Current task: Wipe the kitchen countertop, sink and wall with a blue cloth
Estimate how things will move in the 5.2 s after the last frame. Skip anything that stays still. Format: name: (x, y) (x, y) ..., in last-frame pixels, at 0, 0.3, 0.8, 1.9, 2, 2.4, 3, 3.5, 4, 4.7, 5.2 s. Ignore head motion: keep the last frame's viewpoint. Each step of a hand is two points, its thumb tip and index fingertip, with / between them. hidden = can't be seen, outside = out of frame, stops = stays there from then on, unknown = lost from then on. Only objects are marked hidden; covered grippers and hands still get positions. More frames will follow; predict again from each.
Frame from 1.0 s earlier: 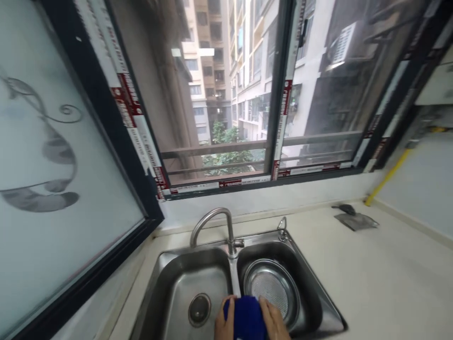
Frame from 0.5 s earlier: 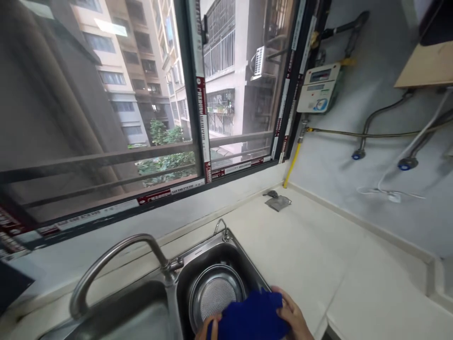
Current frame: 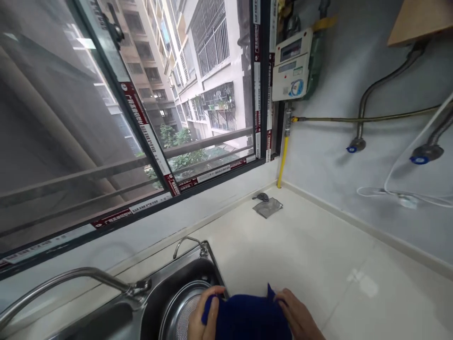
blue cloth: (248, 318) (275, 287) (266, 272) (259, 290) (267, 286) (337, 228) (329, 295) (389, 272) (386, 250) (332, 220) (338, 228)
right hand: (280, 299)/(271, 300) (315, 274)/(305, 271) (300, 269)/(303, 252) (288, 269)/(286, 265) (299, 265)/(296, 262) (391, 271)/(380, 263) (328, 300)/(331, 278) (392, 276)/(407, 266) (380, 245)/(402, 246) (328, 216)/(337, 211) (336, 231)/(339, 223)

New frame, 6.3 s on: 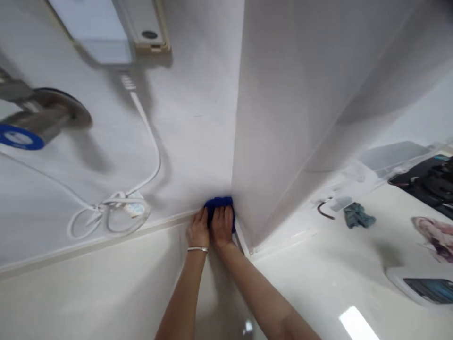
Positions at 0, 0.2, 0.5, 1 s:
blue cloth: (220, 211) (221, 215) (188, 230) (115, 264)
left hand: (203, 221)/(208, 209) (198, 226)/(204, 213) (159, 245)/(166, 230) (83, 297)/(88, 280)
right hand: (217, 218)/(217, 208) (213, 220)/(213, 210) (180, 231)/(181, 223) (110, 263)/(106, 251)

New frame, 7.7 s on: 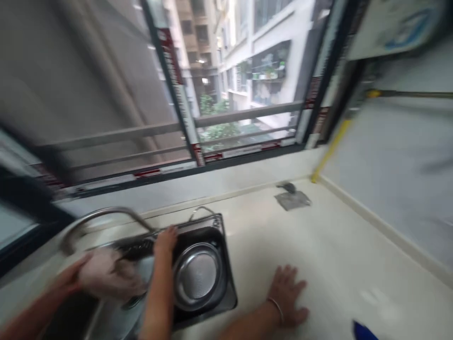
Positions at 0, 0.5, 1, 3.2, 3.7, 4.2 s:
blue cloth: hidden outside (371, 263) hidden hidden hidden
left hand: (305, 316)/(302, 283) (304, 295)/(305, 274) (300, 293)/(305, 273) unknown

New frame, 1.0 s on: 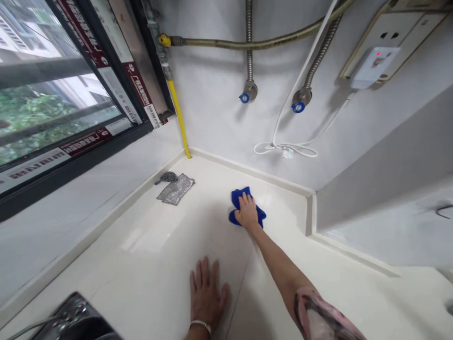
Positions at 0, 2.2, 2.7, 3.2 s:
blue cloth: (246, 208) outside stops
right hand: (239, 212)/(240, 199) outside outside unknown

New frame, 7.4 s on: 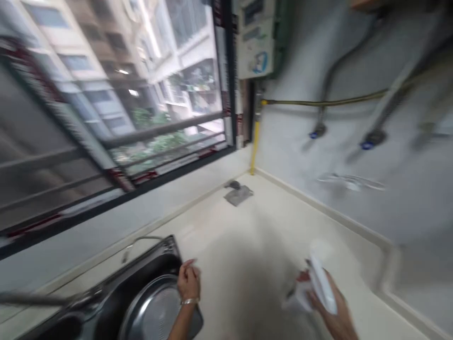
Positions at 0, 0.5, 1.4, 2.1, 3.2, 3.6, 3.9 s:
white spray bottle: (306, 293) (300, 290) (297, 271) (291, 263) (290, 239) (256, 243) (232, 241)
left hand: (188, 265)/(190, 262) (236, 266)/(241, 265) (236, 267)/(242, 267) (291, 317)/(279, 262) (298, 273)/(292, 245) (272, 276)/(264, 251) (250, 265)/(246, 254)
right hand: (304, 288)/(305, 264) (301, 280)/(301, 261) (296, 236)/(296, 234) (285, 221)/(289, 223) (283, 204)/(285, 208) (240, 214)/(242, 216) (213, 215)/(218, 223)

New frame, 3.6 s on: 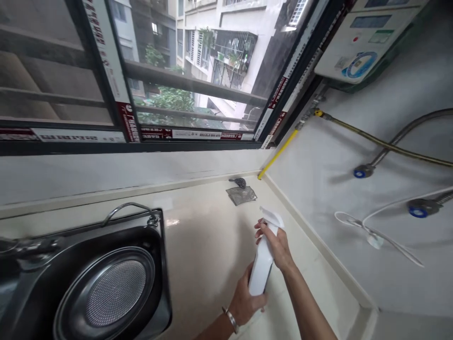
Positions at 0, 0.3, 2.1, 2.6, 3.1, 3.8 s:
white spray bottle: (263, 260) (237, 247) outside outside outside (310, 308)
left hand: (268, 300)/(262, 267) (248, 280)/(242, 263) unknown
right hand: (261, 224)/(257, 224) (228, 212)/(227, 221) outside/(327, 337) outside (383, 314)/(371, 314) (344, 271)/(325, 271)

